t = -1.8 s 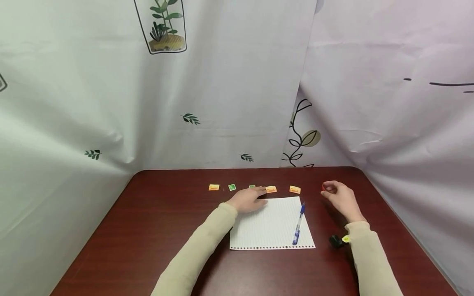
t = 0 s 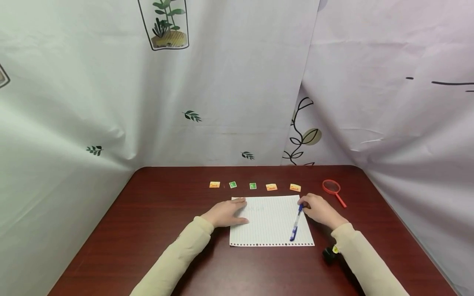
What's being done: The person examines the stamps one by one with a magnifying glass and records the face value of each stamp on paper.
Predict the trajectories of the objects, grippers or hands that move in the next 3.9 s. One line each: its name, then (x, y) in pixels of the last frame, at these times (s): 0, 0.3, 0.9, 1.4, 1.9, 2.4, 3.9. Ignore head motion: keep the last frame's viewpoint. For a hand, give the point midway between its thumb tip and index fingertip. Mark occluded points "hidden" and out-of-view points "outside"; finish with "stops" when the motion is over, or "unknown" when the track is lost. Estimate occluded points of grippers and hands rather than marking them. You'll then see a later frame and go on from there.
blue ballpoint pen: (297, 221) (293, 220) (282, 205) (283, 192) (287, 176) (303, 171) (292, 197)
right hand: (300, 210) (299, 210) (298, 211) (297, 202) (295, 193) (295, 189) (275, 204)

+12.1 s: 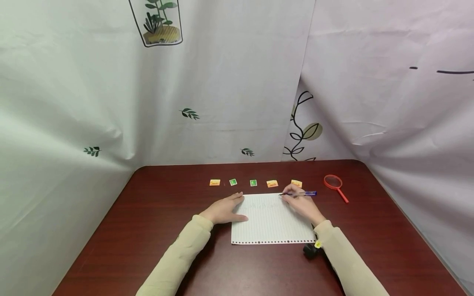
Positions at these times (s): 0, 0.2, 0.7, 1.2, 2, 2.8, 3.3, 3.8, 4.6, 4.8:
blue ballpoint pen: (298, 194) (299, 196) (301, 203) (301, 212) (313, 216) stops
right hand: (281, 198) (282, 196) (287, 197) (297, 199) (312, 205) (318, 209) stops

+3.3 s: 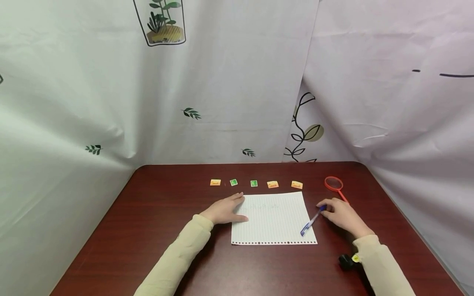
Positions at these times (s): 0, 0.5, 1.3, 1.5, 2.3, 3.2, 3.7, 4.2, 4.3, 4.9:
right hand: (319, 213) (320, 213) (320, 214) (320, 214) (325, 209) (346, 201) stops

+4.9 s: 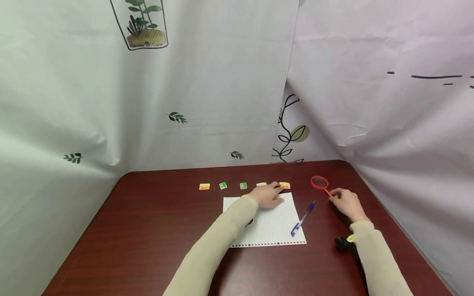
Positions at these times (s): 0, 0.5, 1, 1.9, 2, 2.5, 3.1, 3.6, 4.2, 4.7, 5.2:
red magnifying glass: (324, 187) (321, 184) (305, 179) (297, 185) (296, 185) (295, 186) (296, 185) (306, 181) (321, 182) (321, 187) (320, 187)
right hand: (330, 198) (329, 194) (313, 189) (306, 193) (306, 194) (305, 195) (306, 193) (315, 191) (329, 193) (331, 197) (330, 199)

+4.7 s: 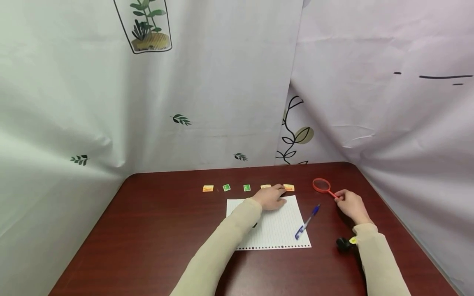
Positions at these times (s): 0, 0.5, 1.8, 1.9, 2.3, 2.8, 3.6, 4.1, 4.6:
left hand: (284, 198) (284, 198) (272, 189) (266, 187) (236, 187) (217, 200) (227, 222) stops
right hand: (337, 200) (336, 202) (334, 200) (334, 200) (330, 197) (321, 199) (316, 208) (315, 213) (314, 213)

